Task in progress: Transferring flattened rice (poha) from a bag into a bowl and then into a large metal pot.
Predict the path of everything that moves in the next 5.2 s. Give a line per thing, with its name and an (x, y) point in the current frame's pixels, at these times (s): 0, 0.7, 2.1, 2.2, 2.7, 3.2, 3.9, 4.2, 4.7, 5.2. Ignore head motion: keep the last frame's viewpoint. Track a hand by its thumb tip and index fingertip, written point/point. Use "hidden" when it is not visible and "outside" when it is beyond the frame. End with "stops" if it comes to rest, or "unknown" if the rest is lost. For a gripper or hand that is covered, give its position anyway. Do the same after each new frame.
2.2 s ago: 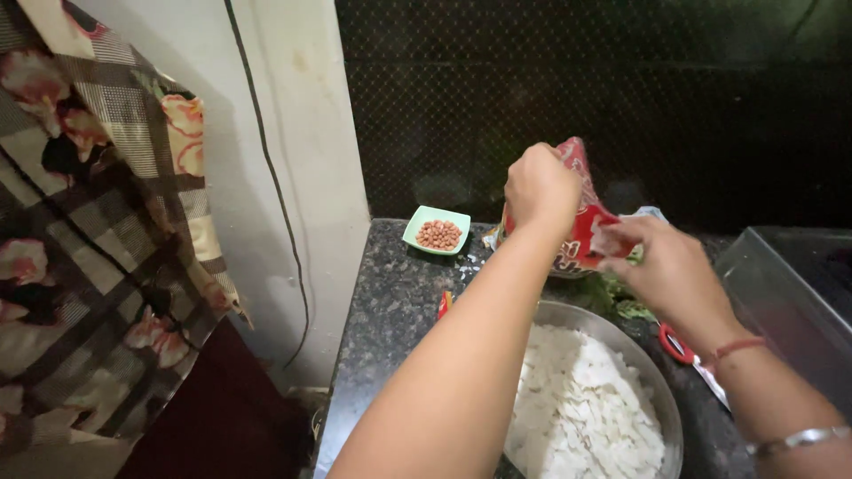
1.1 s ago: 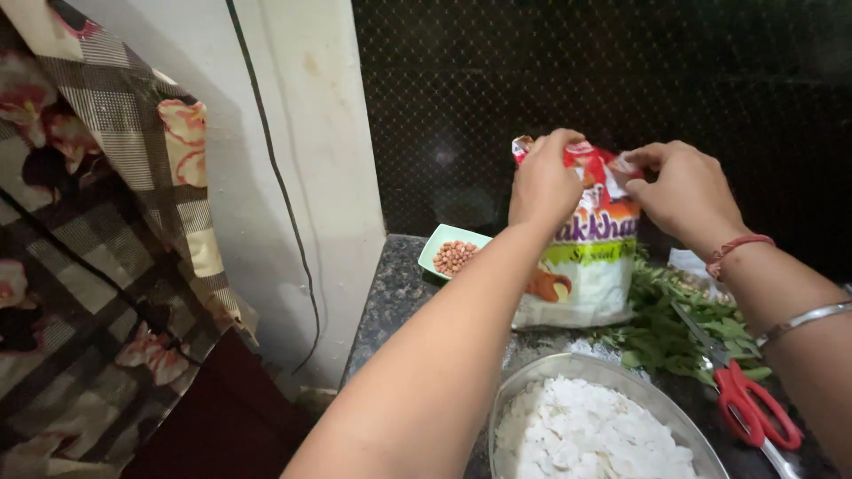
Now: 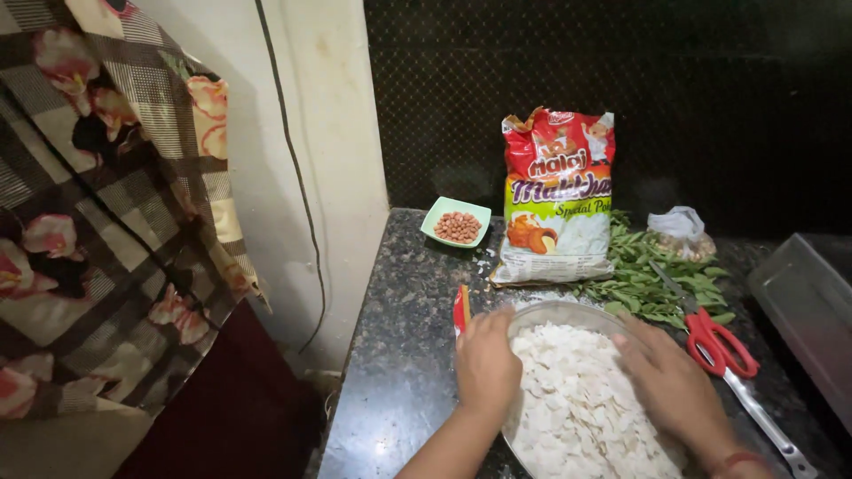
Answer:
round steel sieve of poha: (588, 399) (570, 383) (582, 363) (579, 357) (591, 347) (594, 352) (587, 377) (596, 371) (597, 379) (571, 337)
left hand: (499, 346)/(508, 311) (470, 348)/(483, 313) (464, 319)/(482, 321) (465, 324)/(485, 324) (463, 326)/(488, 324) (463, 323)/(487, 327) (456, 327)/(482, 326) (462, 323)/(484, 325) (467, 322)/(499, 328) (477, 339)/(507, 326)
right hand: (620, 344)/(629, 318) (589, 396)/(599, 353) (661, 342)/(653, 342) (655, 340)/(657, 350) (663, 334)/(643, 342) (664, 334)/(646, 343) (654, 340)/(630, 354) (664, 343)/(643, 358) (657, 341)/(640, 359) (665, 347)/(641, 348)

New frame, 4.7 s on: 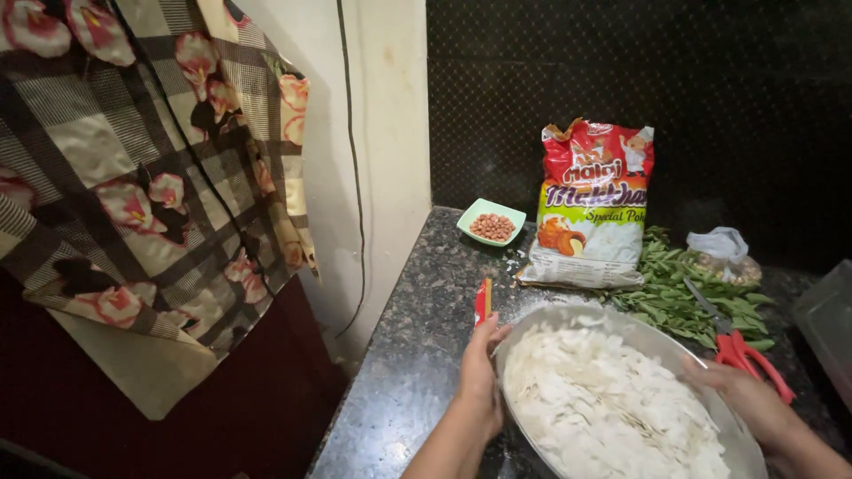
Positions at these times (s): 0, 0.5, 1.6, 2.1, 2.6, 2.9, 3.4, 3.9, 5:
round steel sieve of poha: (622, 399) (600, 355) (612, 395) (613, 382) (621, 395) (628, 403) (594, 383) (593, 397) (625, 394)
left hand: (493, 317)/(524, 328) (501, 333)/(531, 326) (476, 315)/(516, 313) (478, 312)/(519, 314) (495, 317)/(544, 333) (519, 335)/(558, 355) (504, 346)/(536, 348) (509, 341)/(530, 343) (480, 330)/(504, 332)
right hand: (685, 363)/(666, 380) (692, 370)/(668, 369) (697, 375)/(666, 377) (703, 375)/(678, 374) (703, 365)/(677, 374) (698, 360)/(660, 373) (679, 381)/(657, 368) (677, 380)/(646, 380) (714, 381)/(678, 379)

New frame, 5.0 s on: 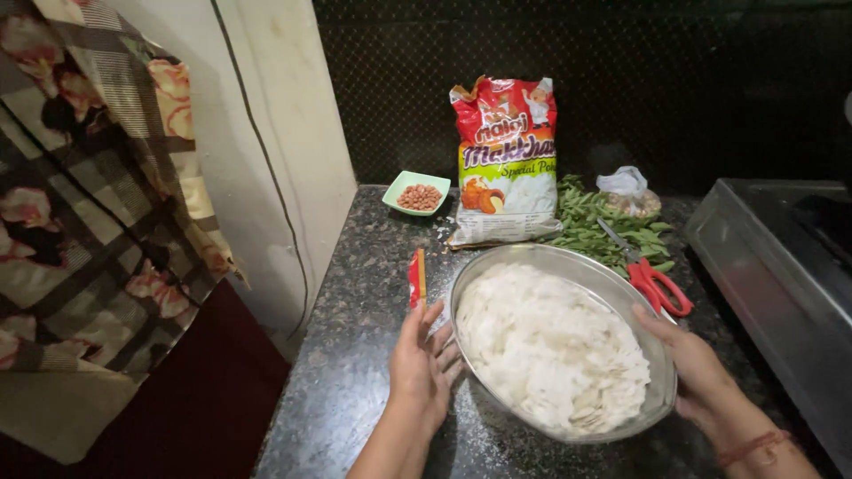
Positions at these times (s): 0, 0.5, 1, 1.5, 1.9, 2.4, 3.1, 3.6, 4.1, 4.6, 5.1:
round steel sieve of poha: (562, 342) (569, 363) (564, 363) (566, 338) (566, 336) (570, 369) (531, 341) (565, 316) (576, 330) (558, 359) (579, 326)
left hand: (417, 307)/(445, 305) (418, 306)/(444, 305) (414, 308)/(441, 308) (416, 306)/(445, 306) (416, 307)/(445, 307) (417, 309)/(448, 307) (449, 325)/(475, 318) (407, 305)/(420, 296) (405, 309)/(439, 297) (407, 310)/(446, 298) (404, 309)/(439, 297)
right hand: (637, 314)/(609, 318) (636, 311)/(605, 320) (633, 311)/(603, 323) (640, 307)/(607, 314) (640, 301)/(610, 309) (634, 305)/(608, 317) (612, 319)/(582, 323) (659, 320)/(641, 312) (657, 328)/(633, 330) (651, 336)/(634, 329) (659, 322)/(636, 327)

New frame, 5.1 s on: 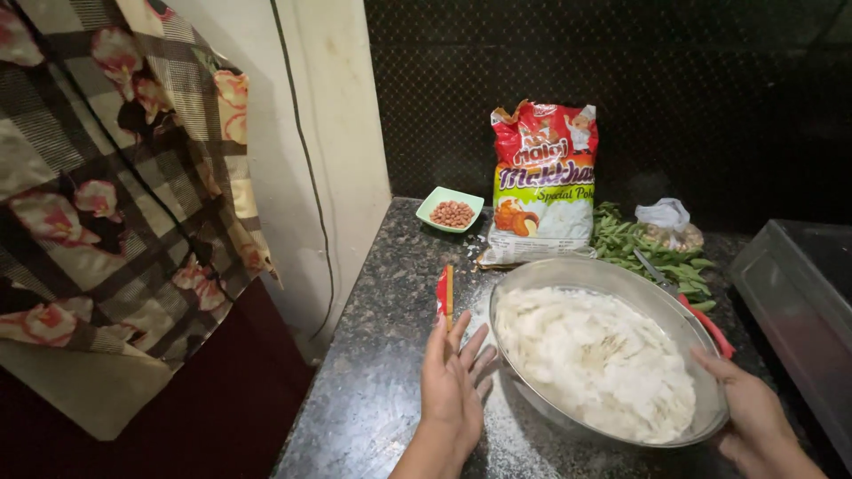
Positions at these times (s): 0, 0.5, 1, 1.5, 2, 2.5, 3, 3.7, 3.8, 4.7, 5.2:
round steel sieve of poha: (608, 351) (589, 378) (597, 380) (605, 354) (591, 381) (579, 360) (594, 360) (606, 343) (587, 377) (589, 370) (604, 359)
left hand: (436, 319)/(469, 310) (436, 317)/(475, 308) (440, 321)/(477, 313) (437, 321)/(474, 316) (440, 323)/(478, 317) (488, 342)/(520, 342) (449, 322)/(456, 322) (451, 324)/(469, 319) stops
right hand: (695, 355)/(669, 358) (677, 355)/(651, 358) (686, 367)/(664, 362) (685, 358)/(659, 363) (676, 356)/(645, 366) (670, 349)/(641, 343) (683, 368)/(659, 357) (685, 357)/(657, 352) (668, 360)/(641, 358) (674, 353)/(642, 353) (679, 351)/(650, 356)

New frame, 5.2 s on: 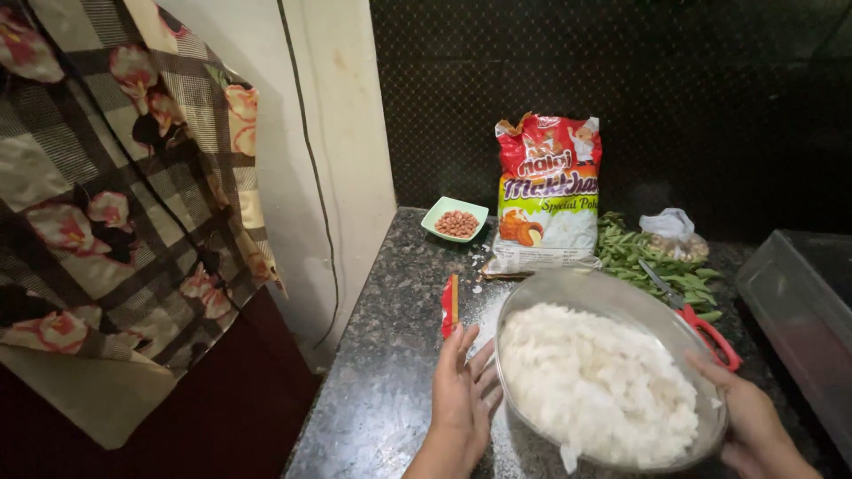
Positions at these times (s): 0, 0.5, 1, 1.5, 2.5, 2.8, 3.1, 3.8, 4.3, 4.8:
round steel sieve of poha: (611, 369) (601, 387) (594, 381) (516, 358) stops
left hand: (455, 329)/(477, 328) (456, 330)/(480, 327) (498, 335)/(525, 342) (448, 352)/(463, 341) (453, 346)/(464, 336) stops
right hand: (688, 361)/(658, 366) (679, 362)/(644, 364) (668, 345)/(631, 353) (617, 412)/(607, 409) outside outside outside outside outside outside

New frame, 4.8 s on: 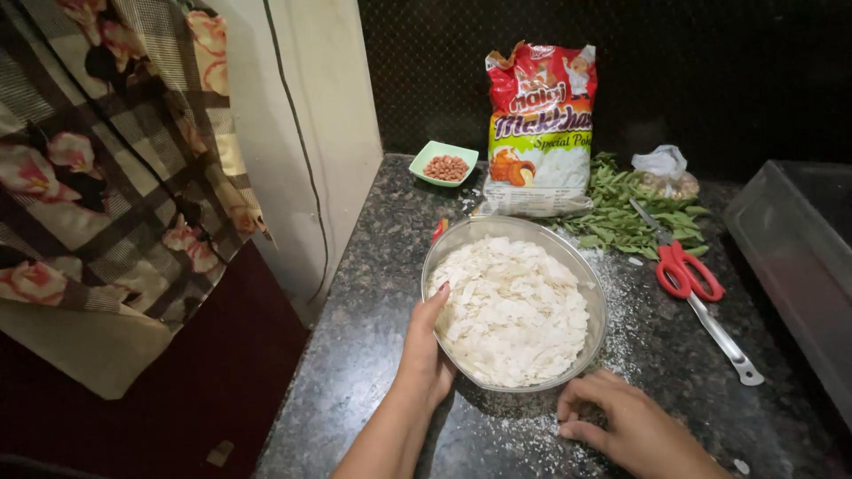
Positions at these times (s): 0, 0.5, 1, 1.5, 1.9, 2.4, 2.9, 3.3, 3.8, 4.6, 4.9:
round steel sieve of poha: (514, 303) (512, 306) (513, 306) (512, 305) (512, 305) (514, 305) (517, 308) (568, 273) (592, 294) (570, 316) (568, 299)
left hand: (443, 286)/(462, 279) (443, 289)/(464, 282) (447, 292)/(460, 278) (448, 294)/(458, 278) (449, 294)/(461, 278) (448, 296)/(456, 281) (446, 293)/(467, 285) (447, 235)/(479, 241) (429, 267)/(447, 266) (443, 261)/(463, 259) (475, 283)/(478, 268)
right hand: (556, 433)/(565, 415) (596, 363)/(594, 347) (564, 445)/(565, 427) (568, 443)/(576, 429) (575, 436)/(573, 420) (604, 418)/(600, 405) (605, 296)/(614, 275) (652, 284)/(621, 289) (667, 308)/(637, 303) (656, 319)/(631, 316) (653, 317)/(636, 306)

